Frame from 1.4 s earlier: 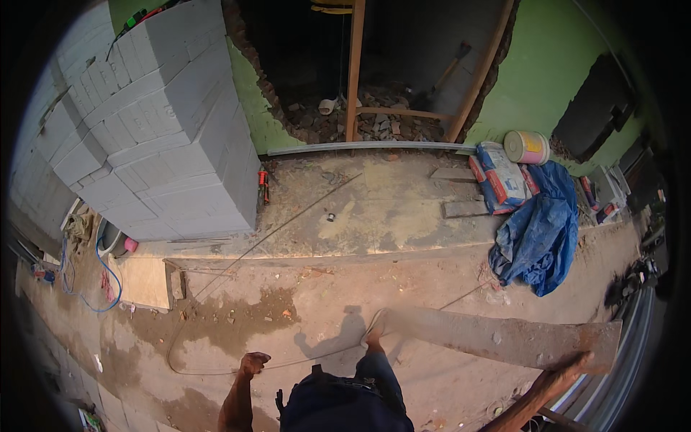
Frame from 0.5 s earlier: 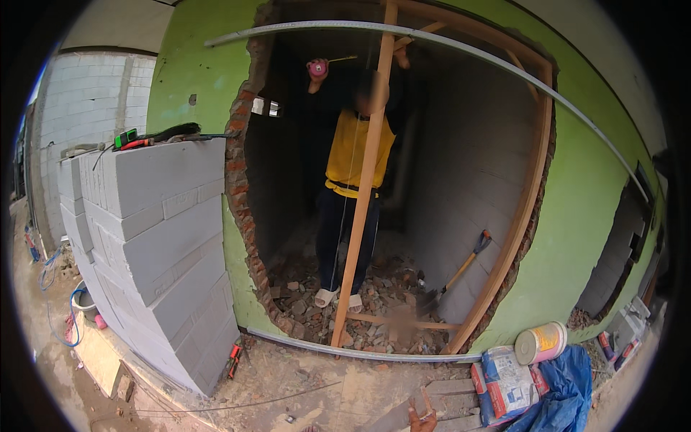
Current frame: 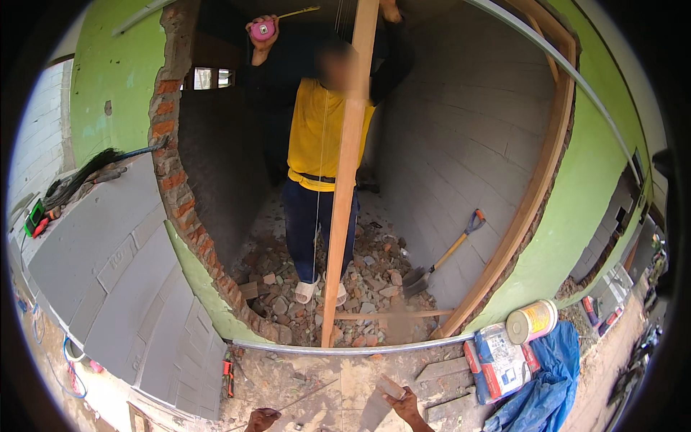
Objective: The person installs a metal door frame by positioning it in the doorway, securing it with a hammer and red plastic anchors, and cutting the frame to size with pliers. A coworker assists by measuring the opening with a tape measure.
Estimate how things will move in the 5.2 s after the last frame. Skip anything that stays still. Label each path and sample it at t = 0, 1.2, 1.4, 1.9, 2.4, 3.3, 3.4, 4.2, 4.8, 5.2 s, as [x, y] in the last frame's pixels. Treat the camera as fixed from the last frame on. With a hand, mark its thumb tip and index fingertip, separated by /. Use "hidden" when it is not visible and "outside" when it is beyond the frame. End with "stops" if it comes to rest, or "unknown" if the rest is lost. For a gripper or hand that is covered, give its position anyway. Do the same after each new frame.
long wooden plank: [378, 405] [351, 394] [358, 391] [411, 372] [438, 373] [366, 390] [357, 390] [342, 393] [345, 375] [345, 377]
left hand: [277, 414]/[278, 414] [337, 387]/[337, 380] [352, 381]/[353, 374] [413, 356]/[409, 347] [419, 375]/[419, 368] [356, 396]/[352, 389] [344, 396]/[340, 389] [333, 404]/[324, 405] [338, 394]/[329, 388] [331, 390]/[326, 382]
right hand: [382, 396]/[394, 392] [454, 424]/[455, 428] outside outside outside [487, 423]/[484, 425] [483, 417]/[480, 419] [461, 431]/outside [456, 384]/[454, 387] [455, 348]/[453, 351]

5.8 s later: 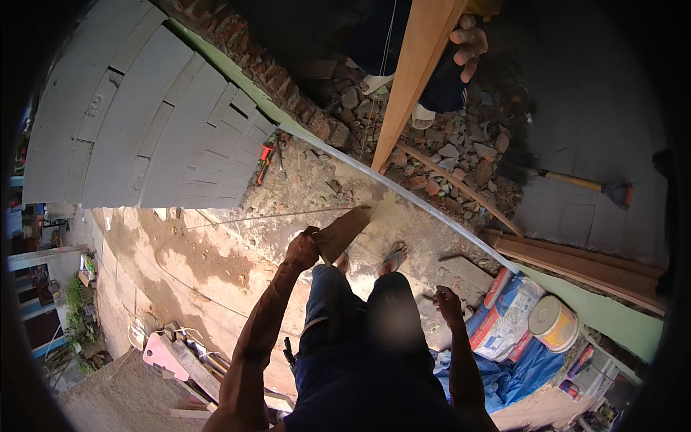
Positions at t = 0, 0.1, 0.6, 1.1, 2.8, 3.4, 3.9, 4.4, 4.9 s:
long wooden plank: [341, 232] [344, 234] [306, 225] [277, 236] [180, 224] [245, 190] [252, 185] [241, 187] [244, 185]
hammer with orange and black handle: hidden hidden hidden hidden hidden [329, 236] [306, 169] [251, 204] [258, 212]
left hand: [318, 240]/[324, 238] [326, 239]/[332, 235] [294, 237]/[293, 227] [248, 238]/[243, 236] [179, 241]/[174, 227] [234, 200]/[222, 183] [229, 183]/[230, 185] [219, 188]/[221, 185] [216, 185]/[217, 182]
right hand: [437, 291]/[436, 287] [433, 290]/[432, 285] [417, 272]/[417, 264] [335, 191]/[335, 182] unknown

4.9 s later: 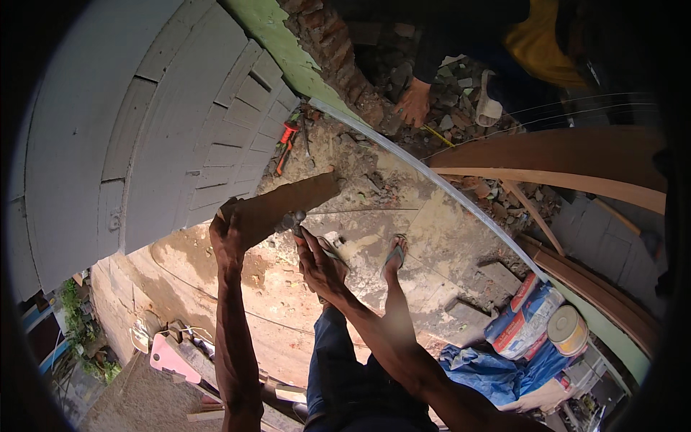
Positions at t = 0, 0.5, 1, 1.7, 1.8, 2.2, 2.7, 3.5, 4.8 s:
long wooden plank: [283, 204] [287, 203] [295, 198] [292, 204] [293, 205] [282, 202] [271, 199] [276, 222] [219, 173]
hammer with orange and black handle: [304, 242] [403, 275] [410, 279] [404, 270] [403, 271] [399, 267] [397, 256] [382, 244] [412, 270]
left hand: [239, 207]/[238, 200] [261, 209]/[248, 201] [259, 210]/[248, 195] [253, 215]/[244, 203] [256, 216]/[247, 205] [244, 212]/[233, 201] [243, 197]/[236, 186] [257, 236]/[244, 224] [188, 169]/[185, 162]
right hand: [302, 250]/[303, 229] [402, 288]/[408, 269] [409, 285]/[411, 268] [402, 283]/[403, 263] [402, 283]/[403, 263] [397, 282]/[399, 263] [392, 264]/[393, 256] [381, 242]/[384, 250] [406, 284]/[416, 284]

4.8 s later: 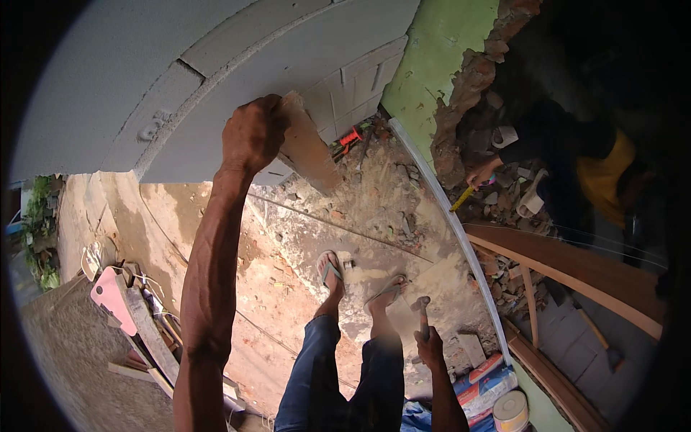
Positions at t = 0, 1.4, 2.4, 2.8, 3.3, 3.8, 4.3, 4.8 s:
long wooden plank: [308, 146] [287, 167] [296, 144] [302, 145] [307, 136] [176, 207] stops
hammer with orange and black handle: [423, 321] [389, 265] [331, 126] [336, 133] [352, 133] hidden hidden hidden
chisel with red handle and guard: [349, 138] [348, 137] [162, 109] [198, 94] [230, 81] [258, 87] [276, 90] [285, 122]
left hand: [281, 122]/[278, 111] [353, 141]/[345, 136] [191, 102]/[188, 93] [224, 99]/[221, 90] [248, 101]/[245, 94] [259, 111]/[254, 94] [269, 121]/[264, 101] [279, 156]/[274, 127]
right hand: [414, 332]/[421, 335] [380, 269]/[378, 276] [302, 138]/[308, 124] [310, 147]/[310, 139] [325, 145]/[332, 139] unknown

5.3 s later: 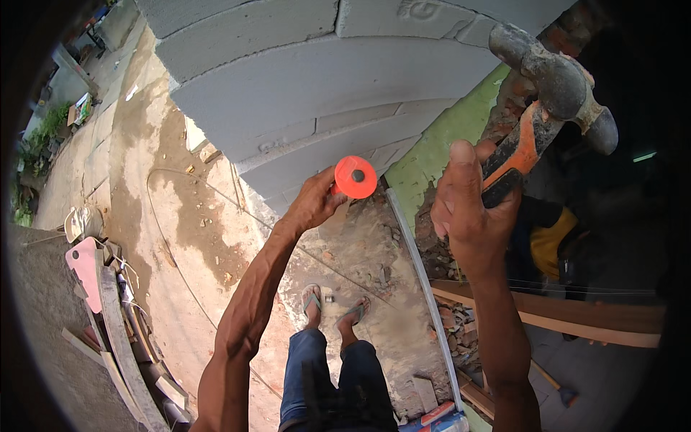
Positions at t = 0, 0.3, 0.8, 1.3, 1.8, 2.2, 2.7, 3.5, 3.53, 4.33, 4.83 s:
long wooden plank: [333, 201] [333, 201] [335, 209] [338, 211] [354, 212] [362, 219] [368, 199] [378, 184] [377, 180] [361, 190] [372, 194]
hammer with orange and black handle: [520, 149] [399, 187] [386, 171] [367, 205] [320, 283] [416, 278] [393, 256] hidden hidden hidden [350, 221]
chisel with red handle and guard: [354, 178] [342, 170] [358, 200] [357, 218] [340, 250] [383, 256] [381, 270] [364, 258] stops
small flat piece of wood: hidden hidden hidden hidden hidden hidden hidden [367, 179] [365, 179] [343, 204] [355, 221]
left hand: [349, 195]/[349, 166] [345, 188]/[341, 165] [339, 190]/[341, 194] [346, 212]/[345, 210] [353, 196]/[348, 205] [359, 196]/[362, 209] [358, 153]/[353, 154] [356, 161]/[360, 173] [351, 163]/[356, 175] [310, 196]/[323, 211] [349, 208]/[354, 206]
right hand: [430, 176]/[431, 205] [377, 203]/[379, 211] [363, 183]/[370, 185] [366, 234]/[368, 212] [332, 280]/[325, 280] [377, 284]/[391, 276] [379, 262]/[383, 260] [408, 160]/[411, 148] [405, 155]/[409, 146] [399, 162]/[407, 156] [364, 219]/[376, 201]

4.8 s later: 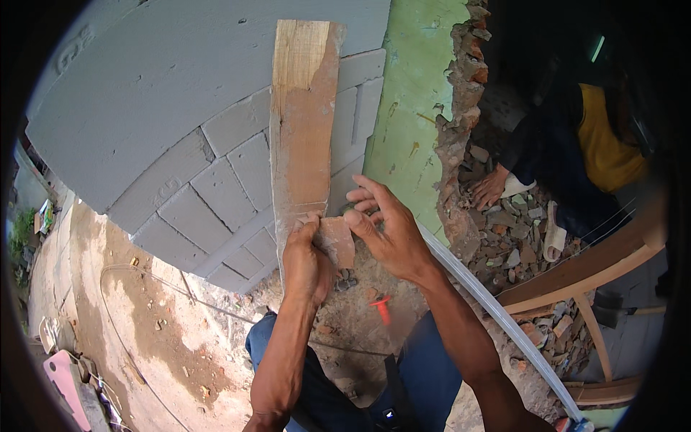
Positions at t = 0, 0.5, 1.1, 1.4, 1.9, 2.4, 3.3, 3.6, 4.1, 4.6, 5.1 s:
small flat piece of wood: [335, 240] [370, 255] [372, 250] [369, 243] [408, 316] [438, 335] [452, 346] [461, 335] [466, 330] [470, 328] [477, 324]
left hand: [310, 217]/[322, 212] [367, 248]/[364, 245] [374, 241]/[365, 245] [365, 231]/[359, 230] [407, 315]/[399, 308] [429, 339]/[427, 337] [439, 344]/[439, 338] [452, 337]/[451, 333] [459, 326]/[459, 320] [461, 328]/[464, 321] [467, 329]/[465, 320]
right hand: [344, 216]/[359, 180] [365, 261]/[365, 254] [372, 254]/[380, 251] [397, 251]/[402, 234] [407, 329]/[404, 325] [454, 351]/[446, 352] [474, 344]/[481, 341] [487, 335]/[486, 331] [481, 335]/[477, 329] [484, 328]/[489, 322] [495, 325]/[495, 319]

